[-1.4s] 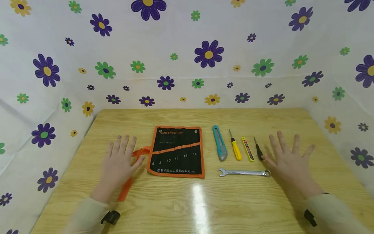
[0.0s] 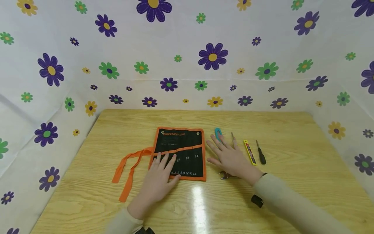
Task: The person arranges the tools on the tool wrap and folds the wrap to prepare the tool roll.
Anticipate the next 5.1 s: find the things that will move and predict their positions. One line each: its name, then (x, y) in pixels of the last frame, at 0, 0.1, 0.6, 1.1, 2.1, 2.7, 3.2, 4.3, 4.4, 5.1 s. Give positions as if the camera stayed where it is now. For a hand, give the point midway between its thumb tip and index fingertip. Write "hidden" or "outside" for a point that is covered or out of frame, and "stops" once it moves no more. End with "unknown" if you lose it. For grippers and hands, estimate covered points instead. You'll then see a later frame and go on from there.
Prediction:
left hand: (180, 163) (182, 165) (186, 167) (187, 167) (181, 158) unknown

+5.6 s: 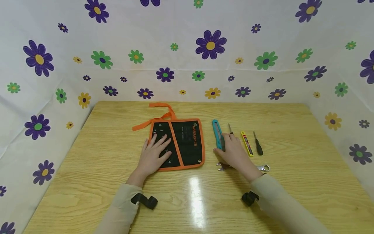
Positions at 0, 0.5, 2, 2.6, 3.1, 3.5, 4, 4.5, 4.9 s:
teal utility knife: (219, 136) (217, 136) (219, 142) (209, 151) (204, 156) (202, 156) (197, 159) (193, 158) (189, 159)
right hand: (218, 141) (219, 141) (226, 146) (220, 150) (215, 149) (211, 152) (206, 157) (200, 156) (196, 158)

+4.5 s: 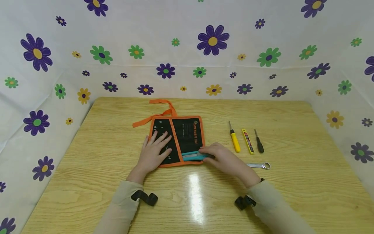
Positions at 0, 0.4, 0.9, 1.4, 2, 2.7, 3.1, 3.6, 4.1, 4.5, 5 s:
right hand: (201, 154) (197, 155) (191, 157) (187, 157) (186, 158) (210, 157) (225, 148) (234, 143) (235, 142) (236, 141) (236, 137)

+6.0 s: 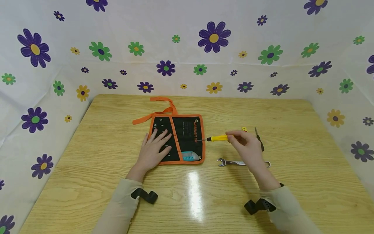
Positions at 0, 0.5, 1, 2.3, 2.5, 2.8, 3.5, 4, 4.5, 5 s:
yellow screwdriver: (216, 138) (206, 142) (200, 144) (188, 144) (188, 144) (187, 145) (187, 146) (189, 144) (188, 143) (184, 144)
right hand: (227, 134) (217, 137) (212, 138) (196, 143) (196, 143) (195, 143) (193, 146) (196, 143) (195, 141) (189, 143)

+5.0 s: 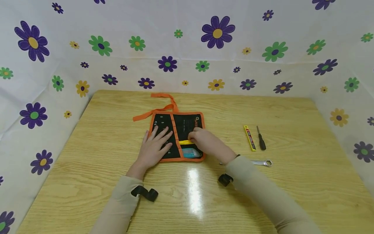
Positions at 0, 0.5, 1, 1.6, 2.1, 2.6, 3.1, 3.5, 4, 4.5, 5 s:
silver combination wrench: (256, 162) (256, 162) (256, 162) (256, 162) (231, 159) (231, 160) (230, 158) (231, 154) (238, 155) (227, 144) (217, 136)
right hand: (190, 141) (182, 142) (208, 147) (231, 161) (231, 160) (232, 160) (231, 160) (232, 155) (232, 144) (235, 136) (231, 128)

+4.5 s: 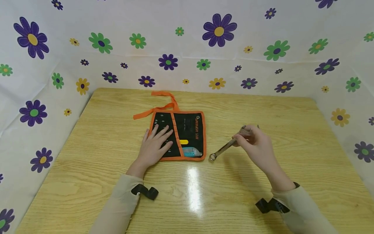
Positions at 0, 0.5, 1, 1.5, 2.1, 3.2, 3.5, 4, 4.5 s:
silver combination wrench: (230, 144) (220, 135) (203, 129) (201, 128) (199, 131) (189, 132) (190, 132) (187, 134) (186, 134)
right hand: (236, 135) (232, 127) (216, 123) (214, 123) (211, 127) (204, 130) (208, 128) (209, 132) (201, 134)

